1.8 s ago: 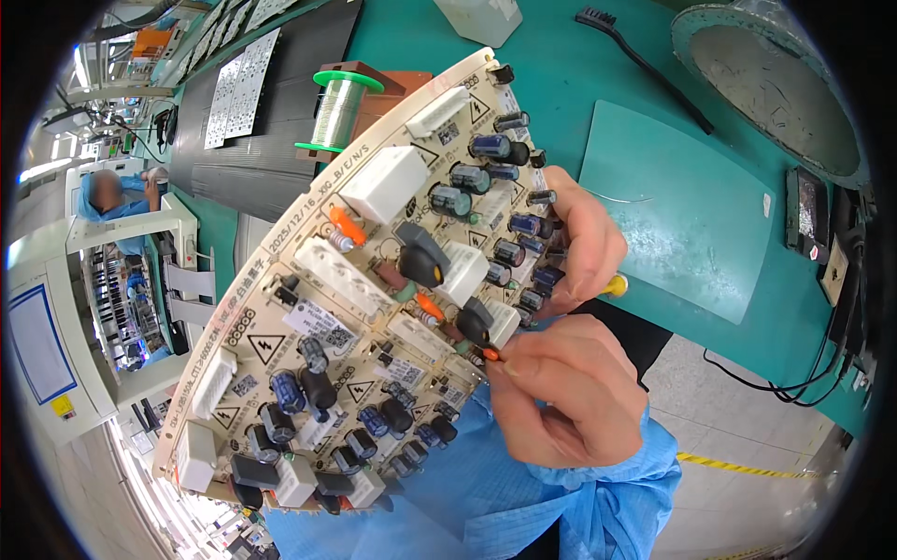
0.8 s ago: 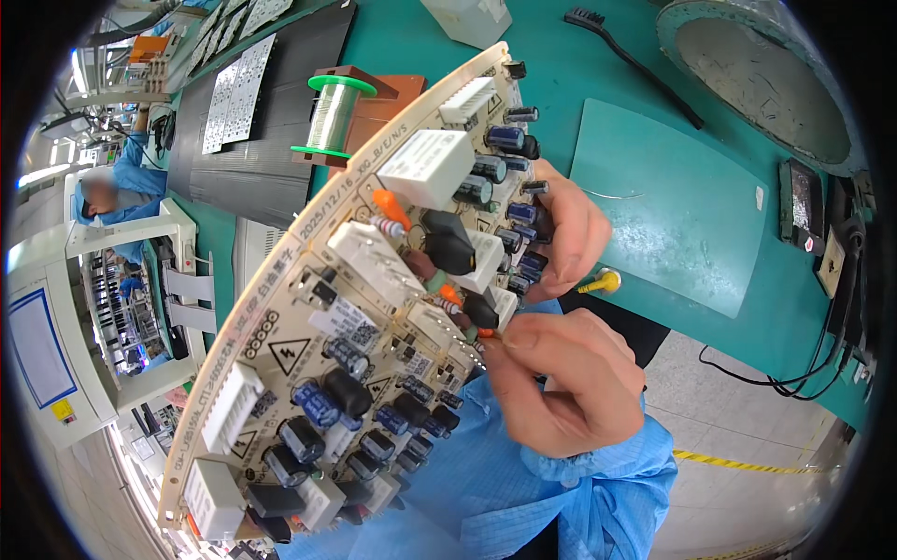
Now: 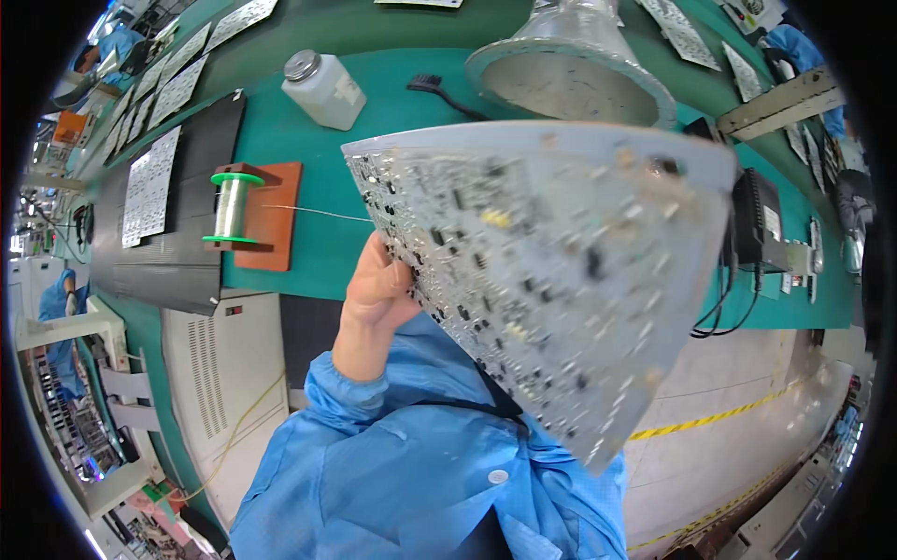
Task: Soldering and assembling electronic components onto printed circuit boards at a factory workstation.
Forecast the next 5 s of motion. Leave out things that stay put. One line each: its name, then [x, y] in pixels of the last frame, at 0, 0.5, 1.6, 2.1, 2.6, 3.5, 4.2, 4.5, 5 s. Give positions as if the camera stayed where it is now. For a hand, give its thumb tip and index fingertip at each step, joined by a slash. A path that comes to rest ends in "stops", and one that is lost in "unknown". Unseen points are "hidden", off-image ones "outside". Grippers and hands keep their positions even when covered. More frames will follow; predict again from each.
printed circuit board panel: [526, 266] [610, 279] [593, 345] [544, 301] [536, 297] [524, 281] stops
left hand: [382, 283]/[433, 211] [449, 340]/[486, 228] [497, 376]/[525, 396] [491, 335]/[515, 339] [496, 327]/[515, 322] [451, 297]/[474, 294] [478, 312]/[500, 316] stops
right hand: [463, 291]/[464, 262] [562, 294]/[541, 264] [698, 296]/[638, 238] [587, 306]/[587, 288] [569, 292]/[555, 271] [515, 289]/[509, 257] [546, 285]/[538, 263] stops

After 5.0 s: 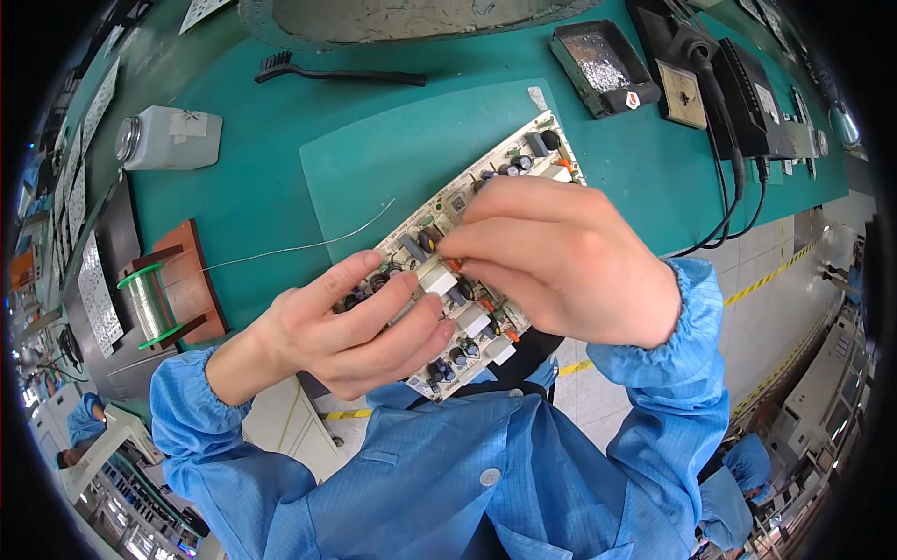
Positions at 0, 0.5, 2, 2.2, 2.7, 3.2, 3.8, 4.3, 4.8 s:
printed circuit board panel: [462, 259] [461, 269] [501, 283] [457, 358] [419, 304] [410, 210] [410, 211] [428, 212] [442, 215]
soldering iron: [715, 101] [715, 101] [715, 101] [715, 101] [715, 101] [715, 101] [717, 96] [599, 339] [564, 347]
left hand: [416, 323]/[439, 323] [410, 319]/[433, 308] [372, 357]/[469, 281] [336, 431]/[445, 334] [293, 350]/[324, 290] [303, 324]/[345, 221] [325, 326]/[339, 244] [361, 347]/[349, 276] [350, 333]/[378, 236]
right hand: [486, 268]/[472, 255] [510, 318]/[512, 269] [529, 268]/[542, 251] [548, 319]/[586, 291] [478, 307]/[472, 210] [736, 171]/[708, 132] [756, 133]/[740, 108] [639, 401]/[647, 343] [597, 402]/[611, 343]

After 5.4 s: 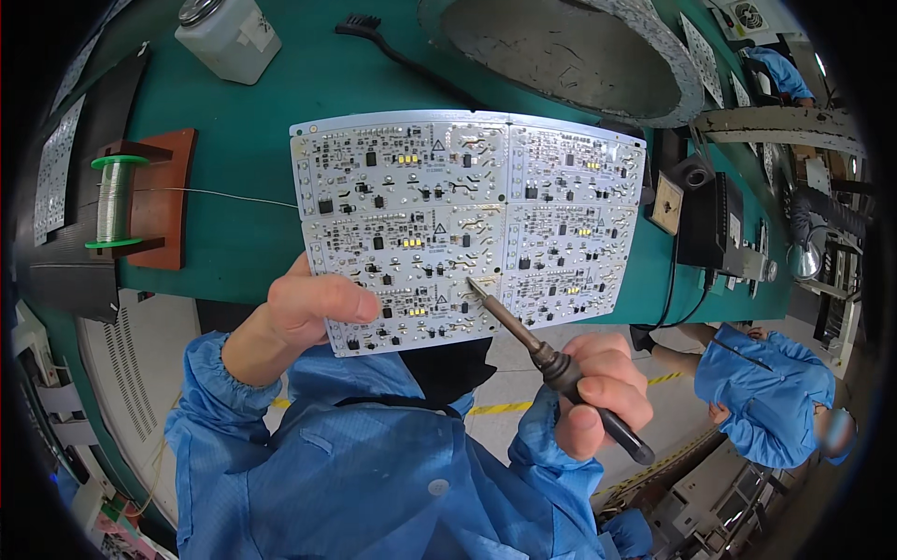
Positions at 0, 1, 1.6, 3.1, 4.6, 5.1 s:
printed circuit board panel: [476, 231] [483, 239] [477, 239] [424, 215] [433, 246] [462, 212]
soldering iron: [561, 371] [563, 376] [668, 304] [588, 268] [590, 331] [608, 274]
left hand: [341, 313]/[403, 226] [362, 327]/[415, 240] [349, 326]/[404, 240] [310, 240]/[371, 183] [312, 305]/[383, 233] [254, 199]/[416, 204]
right hand: [568, 427]/[590, 382] [575, 430]/[592, 388] [649, 359]/[681, 310] [565, 285]/[608, 249] [571, 338]/[607, 311] [581, 294]/[616, 261]

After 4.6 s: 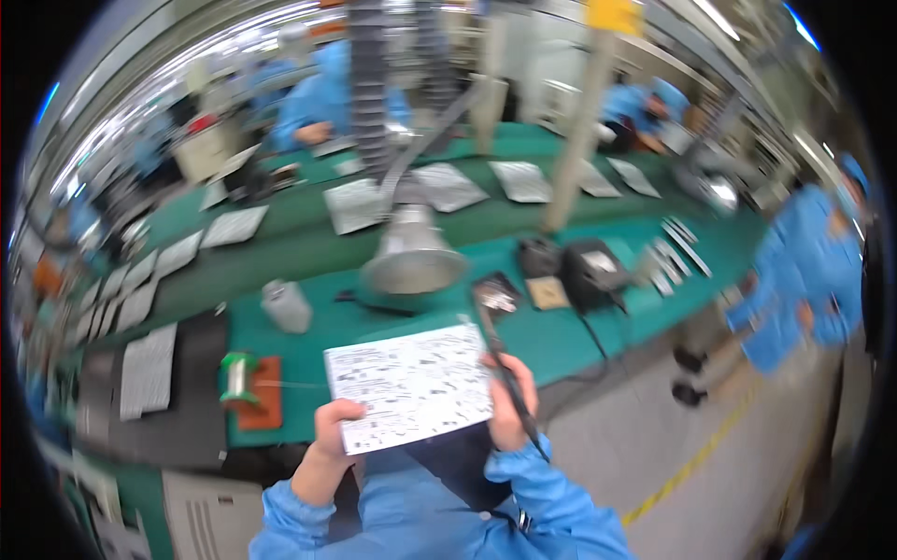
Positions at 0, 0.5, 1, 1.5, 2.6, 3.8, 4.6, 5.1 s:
printed circuit board panel: [411, 385] [418, 363] [478, 347] [428, 366] [407, 361] stops
soldering iron: [505, 375] [502, 346] [561, 328] [501, 334] [459, 363] [454, 382] [461, 381] [526, 333]
solder wire strand: [297, 385] [297, 385] [297, 385] [286, 400] [310, 402] [313, 400] [314, 396] [302, 397]
left hand: [354, 410]/[379, 379] [319, 370]/[384, 358] [375, 381]/[364, 361] [345, 387]/[341, 393] [388, 406]/[386, 399] [388, 402]/[386, 395] [388, 403]/[385, 396] [380, 400]/[378, 390]
right hand: [495, 385]/[501, 358] [495, 365]/[503, 337] [551, 348]/[568, 323] [494, 354]/[505, 325] [465, 381]/[470, 359] [456, 387]/[465, 381] [464, 389]/[472, 380] [513, 338]/[521, 315]

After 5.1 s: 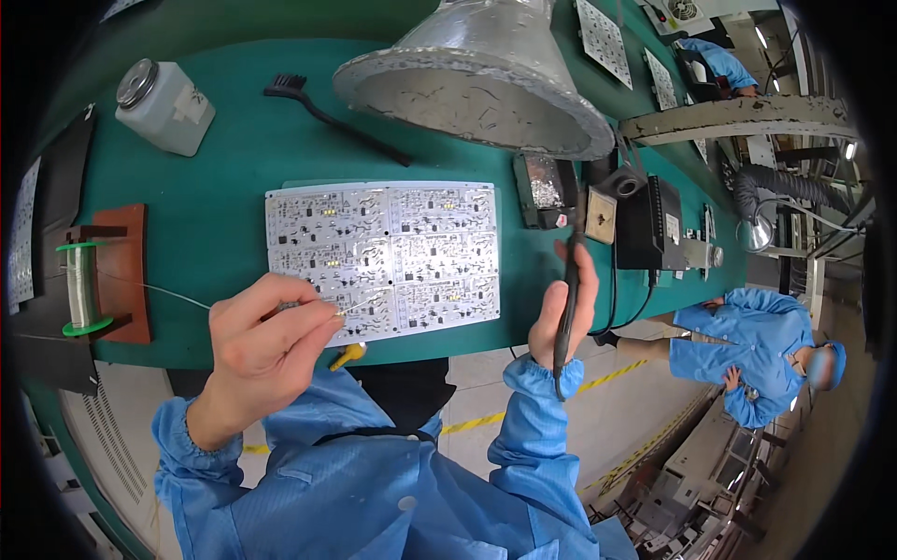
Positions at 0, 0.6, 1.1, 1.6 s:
soldering iron: [572, 280] [464, 350] [454, 350] [450, 349]
right hand: [553, 278]/[575, 246] [472, 381]/[475, 357] [466, 379]/[470, 354] [460, 370]/[459, 359]

